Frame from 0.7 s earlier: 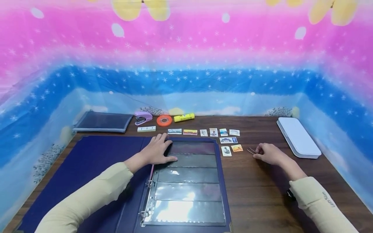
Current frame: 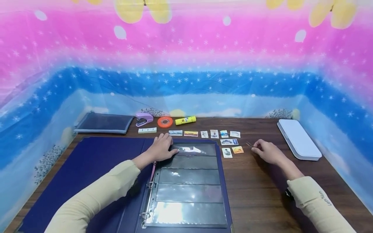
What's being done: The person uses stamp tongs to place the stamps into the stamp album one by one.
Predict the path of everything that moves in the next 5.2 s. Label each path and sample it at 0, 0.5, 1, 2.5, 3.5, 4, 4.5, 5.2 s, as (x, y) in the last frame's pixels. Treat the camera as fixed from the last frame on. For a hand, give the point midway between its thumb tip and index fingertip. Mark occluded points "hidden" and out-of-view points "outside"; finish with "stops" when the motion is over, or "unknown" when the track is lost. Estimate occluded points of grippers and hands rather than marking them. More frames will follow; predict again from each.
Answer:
metal stamp tongs: (251, 146) (249, 144) (248, 148) (201, 128) (187, 142) (184, 146) (184, 148) (196, 133)
orange stamp: (238, 150) (238, 150) (238, 150) (191, 129) (177, 144) (175, 148) stops
right hand: (247, 147) (245, 145) (243, 146) (200, 128) (186, 140) (184, 142) (182, 144) (196, 132)

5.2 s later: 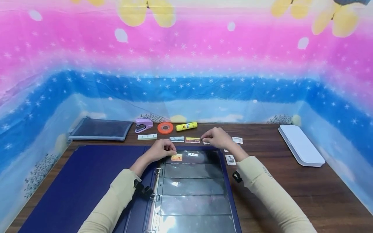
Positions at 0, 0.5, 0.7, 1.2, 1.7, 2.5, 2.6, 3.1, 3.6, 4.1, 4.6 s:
metal stamp tongs: (199, 139) (238, 152) (239, 155) (238, 157) (238, 145) (202, 139) (201, 139) (198, 147) (198, 150) stops
white stamp with gray portrait: (230, 159) (230, 159) (230, 159) (230, 160) (229, 152) (192, 141) (191, 143) (189, 151) (190, 155) stops
right hand: (198, 138) (233, 149) (236, 151) (234, 154) (235, 145) (200, 137) (199, 139) (197, 144) (196, 147) stops

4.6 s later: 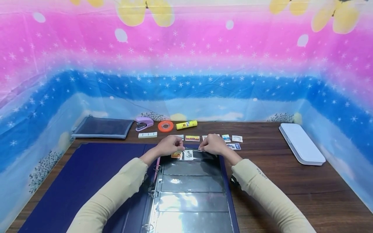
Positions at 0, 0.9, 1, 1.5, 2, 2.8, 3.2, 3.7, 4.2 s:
metal stamp tongs: (198, 151) (202, 136) (203, 135) (204, 137) (203, 140) (209, 136) (214, 142) (214, 149) (213, 150)
wide yellow and red stamp: (192, 138) (192, 138) (192, 138) (192, 138) (191, 140) (197, 139) (203, 148) (204, 154) (203, 156)
left hand: (180, 147) (180, 150) (180, 150) (180, 150) (180, 150) (184, 149) (189, 149) stops
right hand: (195, 147) (199, 136) (200, 134) (201, 135) (203, 137) (206, 133) (211, 139) (211, 143) (210, 145)

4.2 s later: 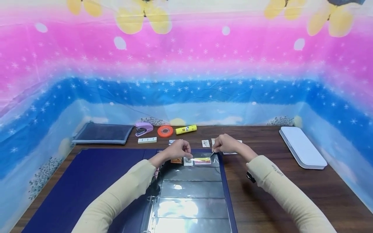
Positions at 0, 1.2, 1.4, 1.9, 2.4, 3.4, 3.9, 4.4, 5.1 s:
metal stamp tongs: (212, 154) (244, 145) (244, 146) (244, 149) (244, 152) (205, 148) (192, 159) (189, 163) (186, 164)
wide white and dark blue stamp: (230, 152) (230, 152) (230, 152) (232, 153) (231, 154) (191, 155) (179, 168) (175, 171) (173, 171)
left hand: (187, 154) (176, 169) (176, 169) (175, 170) (175, 169) (169, 164) stops
right hand: (209, 149) (239, 142) (239, 144) (240, 145) (239, 148) (202, 145) (189, 155) (186, 158) (184, 158)

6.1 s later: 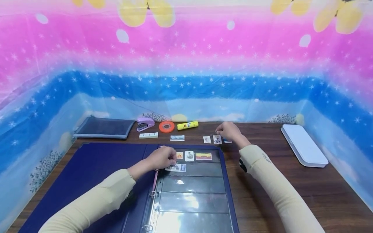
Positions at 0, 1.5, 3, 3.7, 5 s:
metal stamp tongs: (216, 133) (204, 145) (203, 157) (235, 131) (234, 131)
small pale cream stamp: (207, 140) (196, 154) (194, 169) stops
left hand: (173, 161) (180, 162) (180, 162) (184, 163) (186, 162)
right hand: (212, 132) (202, 142) (201, 152) (229, 130) (230, 129)

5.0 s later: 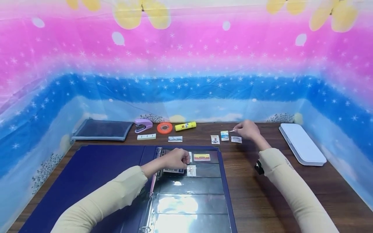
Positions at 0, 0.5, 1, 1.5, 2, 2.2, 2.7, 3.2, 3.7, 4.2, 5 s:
metal stamp tongs: (232, 131) (211, 149) (212, 161) (213, 163) (214, 163) (215, 158) (199, 144) (212, 133) (224, 135) (222, 136) (198, 148)
small turquoise and white stamp: (224, 136) (202, 154) (204, 166) (204, 170) stops
pinkish stamp with dark figure: (215, 140) (215, 140) (215, 140) (215, 140) (215, 140) (215, 140) (215, 140) (215, 140) (215, 140) (214, 140) (188, 156)
left hand: (184, 163) (188, 163) (188, 163) (188, 163) (187, 163) (185, 167) (175, 178) (175, 179) (174, 180) (176, 177) (169, 175)
right hand: (228, 129) (209, 145) (210, 157) (210, 159) (211, 158) (213, 155) (198, 142) (210, 131) (220, 133) (220, 133) (198, 146)

